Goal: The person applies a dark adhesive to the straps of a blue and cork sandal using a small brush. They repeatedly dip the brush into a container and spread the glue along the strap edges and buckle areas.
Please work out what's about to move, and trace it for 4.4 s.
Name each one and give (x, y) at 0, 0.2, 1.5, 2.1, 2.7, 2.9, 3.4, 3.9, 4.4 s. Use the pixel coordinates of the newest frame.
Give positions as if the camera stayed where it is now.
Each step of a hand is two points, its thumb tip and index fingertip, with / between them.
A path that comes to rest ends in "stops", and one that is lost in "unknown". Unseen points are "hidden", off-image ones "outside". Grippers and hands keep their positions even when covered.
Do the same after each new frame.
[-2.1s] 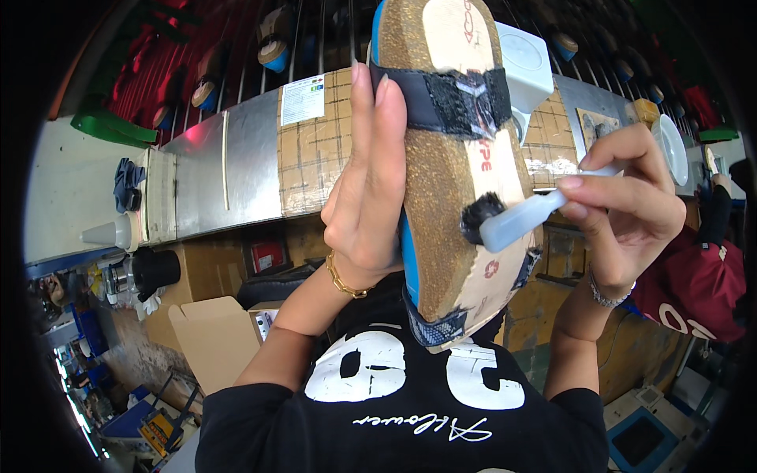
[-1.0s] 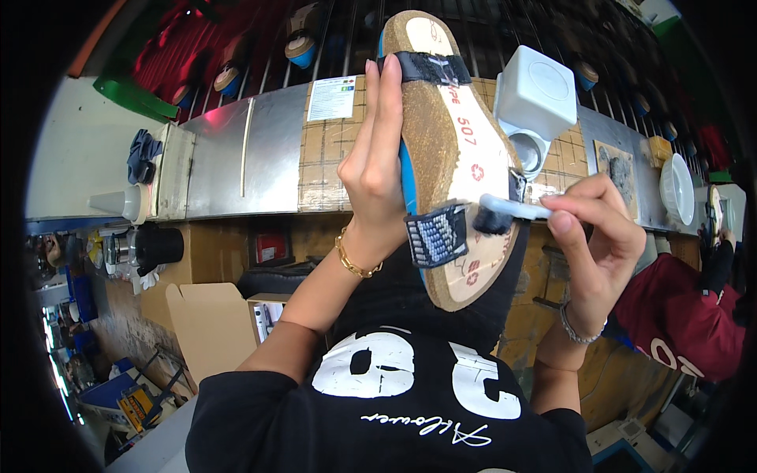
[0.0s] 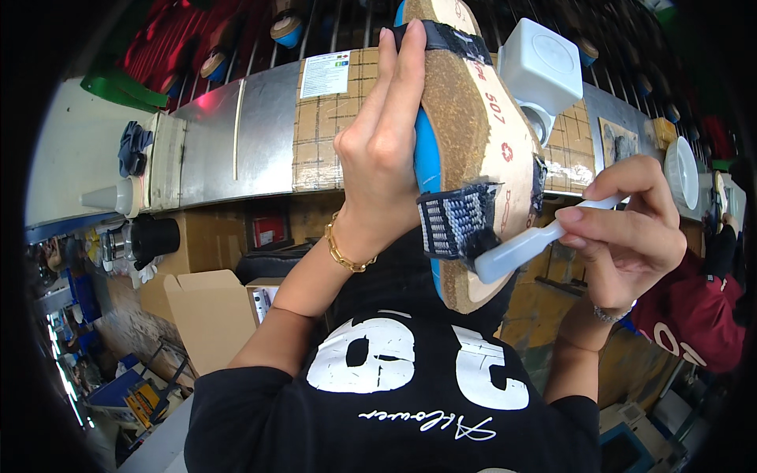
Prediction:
blue and cork sandal: (475, 148) (471, 147) (438, 158) (424, 165) (419, 131) (404, 140) (389, 139) (387, 137) (385, 148)
small white-handled glue brush: (538, 239) (541, 239) (499, 283) (528, 239) (608, 142) (558, 149) (509, 146) (669, 170) (546, 134)
left hand: (458, 111)/(416, 18) (471, 134)/(405, 26) (445, 129)/(422, 54) (447, 131)/(422, 57) (310, 82)/(441, 65) (284, 124)/(421, 74) (289, 209)/(359, 89) (258, 161)/(407, 88) (327, 99)/(430, 96)
right hand: (558, 238)/(566, 211) (555, 239)/(568, 203) (526, 266)/(534, 247) (535, 235)/(547, 211) (608, 161)/(607, 143) (570, 170)/(583, 150) (524, 181)/(547, 155) (646, 179)/(646, 152) (566, 150)/(567, 140)

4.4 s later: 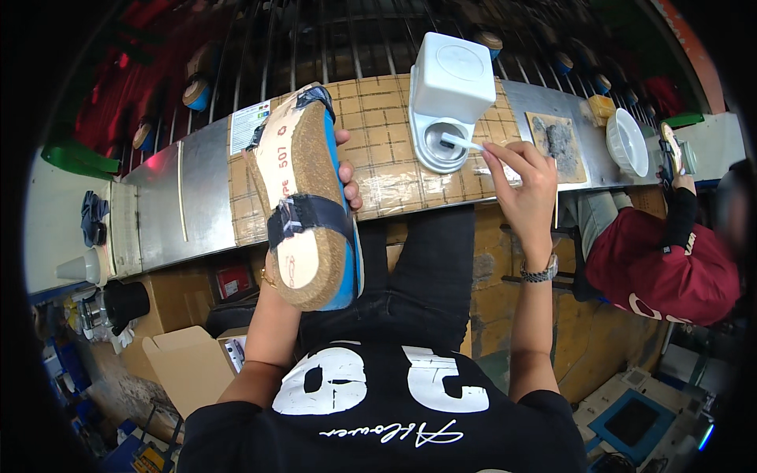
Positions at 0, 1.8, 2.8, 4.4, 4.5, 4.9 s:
blue and cork sandal: (305, 195) (397, 206) (398, 212) (374, 185) (373, 186) (381, 203)
small white-handled glue brush: (467, 144) (451, 155) (475, 200) (450, 180) (448, 181) (435, 148)
left hand: (246, 159)/(341, 135) (302, 190)/(413, 162) (304, 188)/(424, 178) (263, 144)/(397, 114) (257, 145)/(393, 113) (258, 132)/(397, 109)
right hand: (490, 156)/(490, 145) (486, 171)/(498, 147) (506, 201)/(509, 165) (497, 219)/(504, 194) (492, 219)/(500, 197) (464, 159)/(471, 129)

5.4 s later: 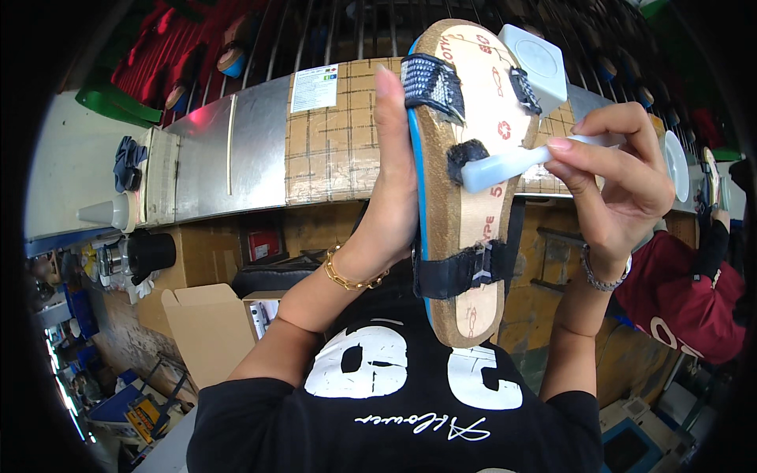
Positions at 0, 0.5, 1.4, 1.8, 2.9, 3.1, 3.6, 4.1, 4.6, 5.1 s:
blue and cork sandal: (468, 177) (446, 174) (426, 175) (376, 144) (417, 148) (428, 156) (446, 176) (447, 159) (399, 135) (329, 15)
small white-handled glue brush: (520, 161) (504, 217) (498, 263) (485, 204) (477, 272) (478, 272) (491, 284) (528, 262) (466, 165) (542, 146)
left hand: (351, 69)/(494, 89) (316, 75)/(463, 74) (315, 64)/(417, 49) (264, 88)/(327, 46) (330, 54)/(393, 53) (356, 48)/(424, 54) (376, 39)/(462, 64) (378, 47)/(468, 76) (351, 68)/(410, 79) (300, 10)/(327, 10)
right hand: (547, 165)/(554, 139) (540, 211)/(539, 182) (540, 260)/(529, 232) (508, 207)/(509, 179) (509, 262)/(509, 244) (510, 260)/(509, 245) (513, 258)/(511, 242) (529, 240)/(528, 218) (509, 164)/(509, 147) (546, 169)/(539, 153)

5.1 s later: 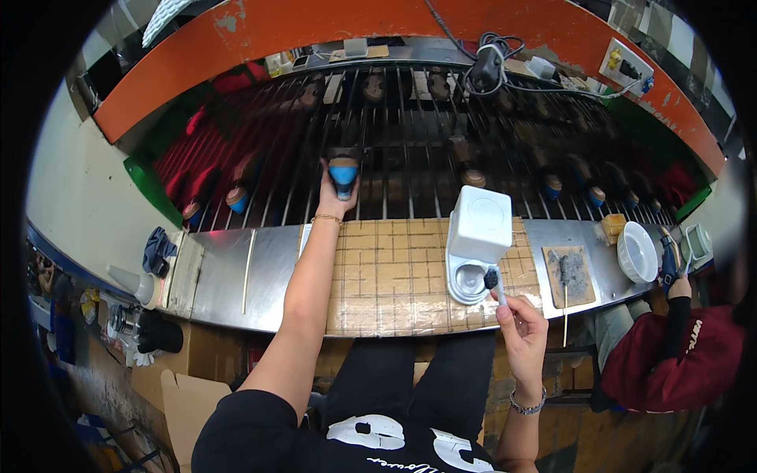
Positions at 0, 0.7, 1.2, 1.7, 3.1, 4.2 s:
blue and cork sandal: (343, 169) (337, 185) stops
blue and cork sandal: (468, 166) (467, 157) (475, 167) (353, 274) (442, 333) (442, 333)
small white-handled glue brush: (497, 290) (476, 308) (516, 294) (495, 279) (495, 282) (507, 293)
left hand: (322, 158)/(343, 161) (494, 196)/(481, 187) (388, 145)/(440, 166) (341, 297)/(349, 213) (435, 316)/(423, 280) (422, 325)/(410, 268)
right hand: (500, 308)/(495, 296) (489, 313)/(485, 299) (526, 302)/(525, 293) (509, 288)/(510, 282) (516, 295)/(518, 279) (521, 307)/(521, 289)

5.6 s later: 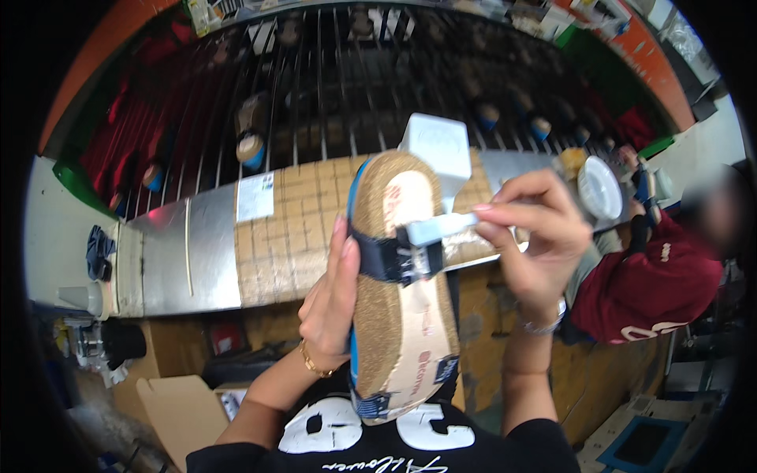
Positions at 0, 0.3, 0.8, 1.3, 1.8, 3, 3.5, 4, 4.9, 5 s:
blue and cork sandal: (400, 284) (386, 259) (388, 266) (396, 269) (391, 266) (399, 289) (372, 261) (375, 265) (382, 263) (366, 254)
small white-handled glue brush: (452, 223) (448, 269) (438, 251) (447, 245) (452, 297) (451, 360) (429, 293) (424, 287) (450, 303) (420, 284)
left hand: (376, 279)/(334, 227) (373, 246)/(324, 201) (390, 248)/(323, 198) (387, 270)/(324, 205) (388, 250)/(335, 193) (385, 252)/(352, 200) (358, 222)/(296, 177) (354, 218)/(304, 176) (364, 227)/(315, 170) (360, 220)/(303, 166)
right hand: (469, 238)/(473, 217) (468, 266)/(468, 249) (467, 256)/(469, 235) (466, 262)/(476, 243) (470, 299)/(472, 275) (470, 326)/(456, 299) (450, 286)/(448, 269) (442, 296)/(443, 278) (460, 290)/(455, 272) (449, 287)/(447, 266)

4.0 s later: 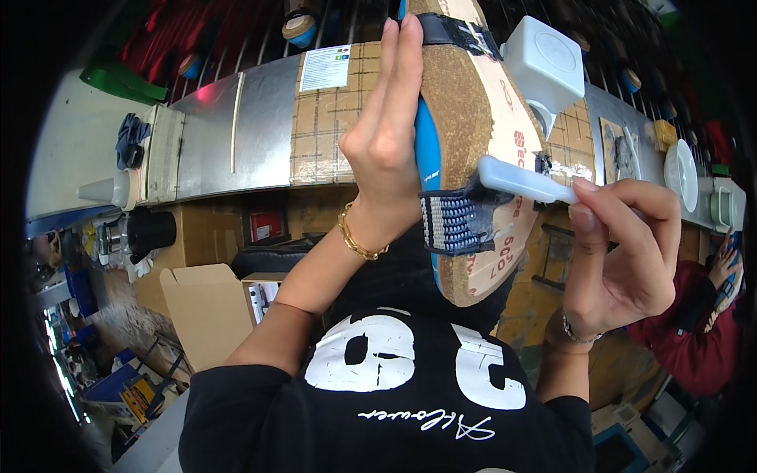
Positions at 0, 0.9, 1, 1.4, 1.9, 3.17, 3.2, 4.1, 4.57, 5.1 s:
blue and cork sandal: (475, 148) (483, 149) (464, 134) (457, 120) (445, 121) (399, 162) (393, 161) (411, 151) (504, 163) (526, 176)
small white-handled glue brush: (542, 187) (566, 216) (531, 183) (519, 211) (484, 234) (532, 260) (552, 265) (563, 138) (552, 167) (586, 147)
left hand: (455, 90)/(408, 21) (466, 104)/(422, 20) (461, 95)/(405, 15) (433, 81)/(376, 14) (429, 95)/(381, 26) (431, 145)/(407, 74) (421, 150)/(398, 78) (344, 84)/(422, 88) (427, 88)/(517, 117) (468, 124)/(530, 168)
right hand: (554, 205)/(575, 180) (579, 204)/(583, 179) (563, 197)/(570, 171) (533, 234)/(546, 220) (514, 258)/(508, 240) (537, 240)/(543, 218) (553, 235)/(560, 213) (576, 145)/(569, 148) (575, 170)/(593, 150) (610, 158)/(626, 142)

